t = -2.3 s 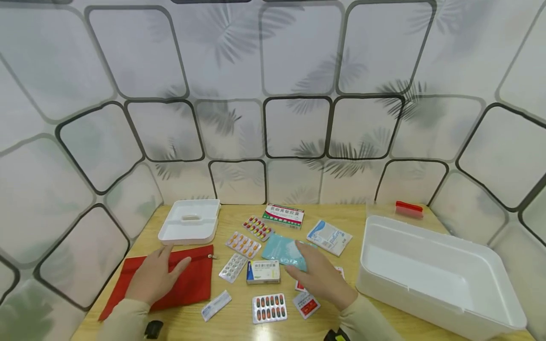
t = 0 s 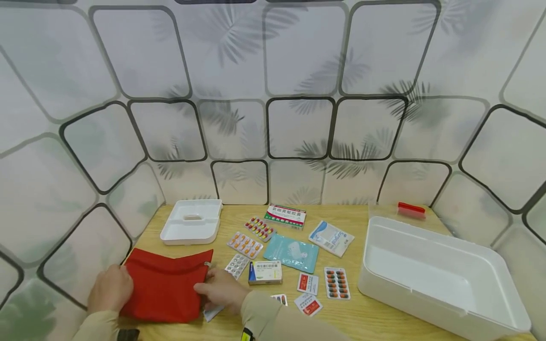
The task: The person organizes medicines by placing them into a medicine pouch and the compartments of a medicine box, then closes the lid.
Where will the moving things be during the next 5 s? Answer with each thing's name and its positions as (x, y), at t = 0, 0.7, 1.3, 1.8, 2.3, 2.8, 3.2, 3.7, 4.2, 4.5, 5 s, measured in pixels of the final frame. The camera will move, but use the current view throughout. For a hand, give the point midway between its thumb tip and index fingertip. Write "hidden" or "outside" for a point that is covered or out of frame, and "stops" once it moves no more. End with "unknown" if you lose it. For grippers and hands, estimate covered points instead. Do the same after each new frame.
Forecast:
red zippered medicine pouch: (166, 287) (188, 251) (245, 232) (267, 234) (268, 245) (272, 247) (292, 232) (302, 255) (262, 247) (262, 248) (254, 248)
left hand: (123, 269) (137, 237) (195, 223) (222, 215) (220, 220) (225, 222) (225, 218) (291, 258) (289, 256) (286, 253) (288, 257)
right hand: (196, 285) (232, 246) (291, 221) (322, 217) (332, 220) (333, 222) (328, 223) (306, 237) (287, 257) (284, 253) (283, 254)

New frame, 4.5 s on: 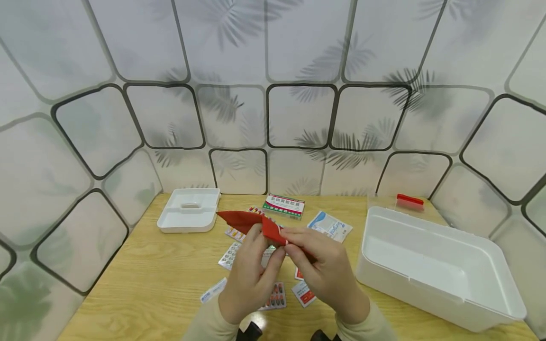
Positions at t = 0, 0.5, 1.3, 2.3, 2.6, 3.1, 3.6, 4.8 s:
red zippered medicine pouch: (264, 228) (257, 229) (264, 234) (285, 249) (286, 249) (285, 244) (283, 238) (296, 224)
left hand: (286, 241) (288, 245) (283, 250) (280, 246) (278, 244) (269, 239) (262, 236) (226, 219)
right hand: (283, 241) (282, 242) (284, 243) (297, 235) (303, 232) (319, 221) (327, 216) (358, 204)

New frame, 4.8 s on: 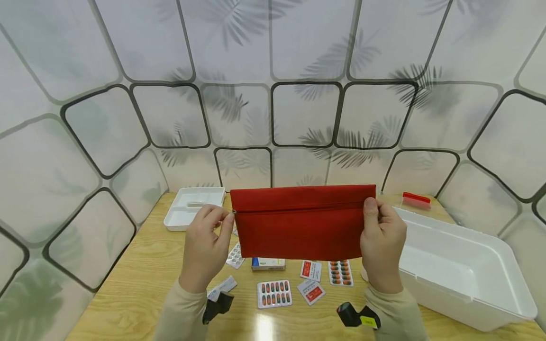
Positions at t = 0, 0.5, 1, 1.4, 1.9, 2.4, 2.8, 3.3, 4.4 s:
red zippered medicine pouch: (301, 223) (301, 223) (289, 222) (281, 221) (277, 217) (270, 216) (256, 214) (243, 208) (242, 211)
teal flat packet: hidden hidden (313, 254) (313, 254) (313, 254) (313, 254) (313, 254) (313, 254) (289, 243)
left hand: (232, 218) (236, 211) (241, 212) (243, 210) (234, 209) (220, 208) (207, 204) (195, 201) (194, 202)
right hand: (364, 203) (363, 200) (340, 205) (321, 209) (318, 210) (317, 210) (318, 209) (325, 214) (323, 242)

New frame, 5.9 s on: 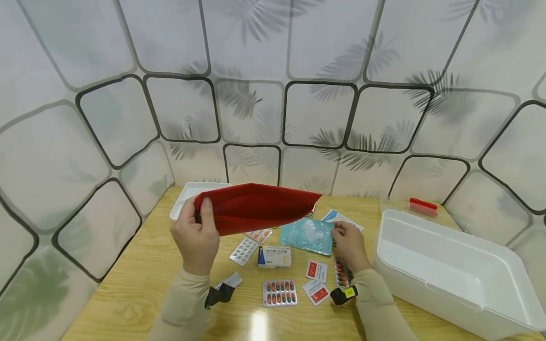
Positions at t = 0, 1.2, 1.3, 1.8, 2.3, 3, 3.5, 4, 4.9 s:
red zippered medicine pouch: (255, 208) (258, 213) (260, 214) (267, 219) (270, 220) (274, 234) (277, 235) (276, 220) (272, 221)
teal flat packet: (307, 236) (331, 200) (334, 199) (344, 191) (355, 191) (339, 207) (319, 216) (308, 218) hidden
left hand: (210, 197) (213, 198) (217, 199) (225, 201) (229, 203) (239, 205) (241, 205) (233, 204) (229, 202)
right hand: (331, 227) (355, 205) (357, 204) (367, 199) (373, 198) (337, 208) (312, 219) (302, 227) (299, 234)

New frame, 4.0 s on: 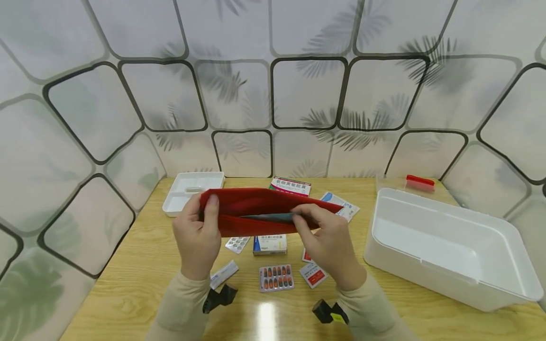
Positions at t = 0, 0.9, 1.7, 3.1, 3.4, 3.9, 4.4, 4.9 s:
red zippered medicine pouch: (264, 210) (261, 211) (241, 203) (238, 207) stops
white and blue surgical dressing packet: (340, 206) (340, 206) (340, 206) (326, 210) (326, 211) (320, 215) (314, 217) (314, 216)
left hand: (218, 196) (213, 195) (193, 190) stops
right hand: (292, 215) (290, 222) (305, 207) (346, 211) (346, 211) (344, 211) (340, 210) (340, 206)

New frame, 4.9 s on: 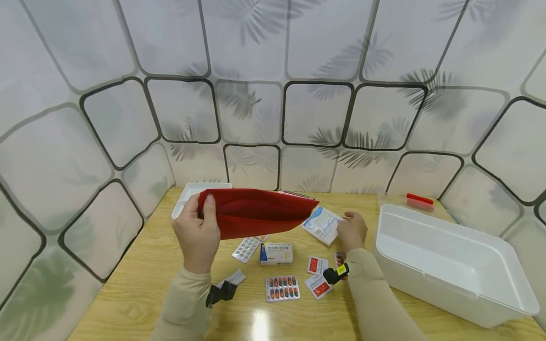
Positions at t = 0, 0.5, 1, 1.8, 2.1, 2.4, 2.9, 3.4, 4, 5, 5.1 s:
red zippered medicine pouch: (253, 213) (253, 213) (256, 211) (277, 220) (278, 220) (278, 221) (277, 225) (278, 227) (279, 216) (271, 216) (269, 215)
white and blue surgical dressing packet: (323, 224) (323, 215) (318, 208) (323, 188) (327, 184) (316, 191) (296, 203) (281, 216) (272, 224) (280, 231) (282, 229)
left hand: (212, 195) (212, 195) (215, 195) (236, 201) (238, 201) (238, 201) (238, 201) (237, 201) (239, 202) (228, 199) (226, 198)
right hand: (344, 219) (339, 212) (332, 209) (346, 197) (353, 194) (348, 198) (330, 207) (304, 217) (290, 226) stops

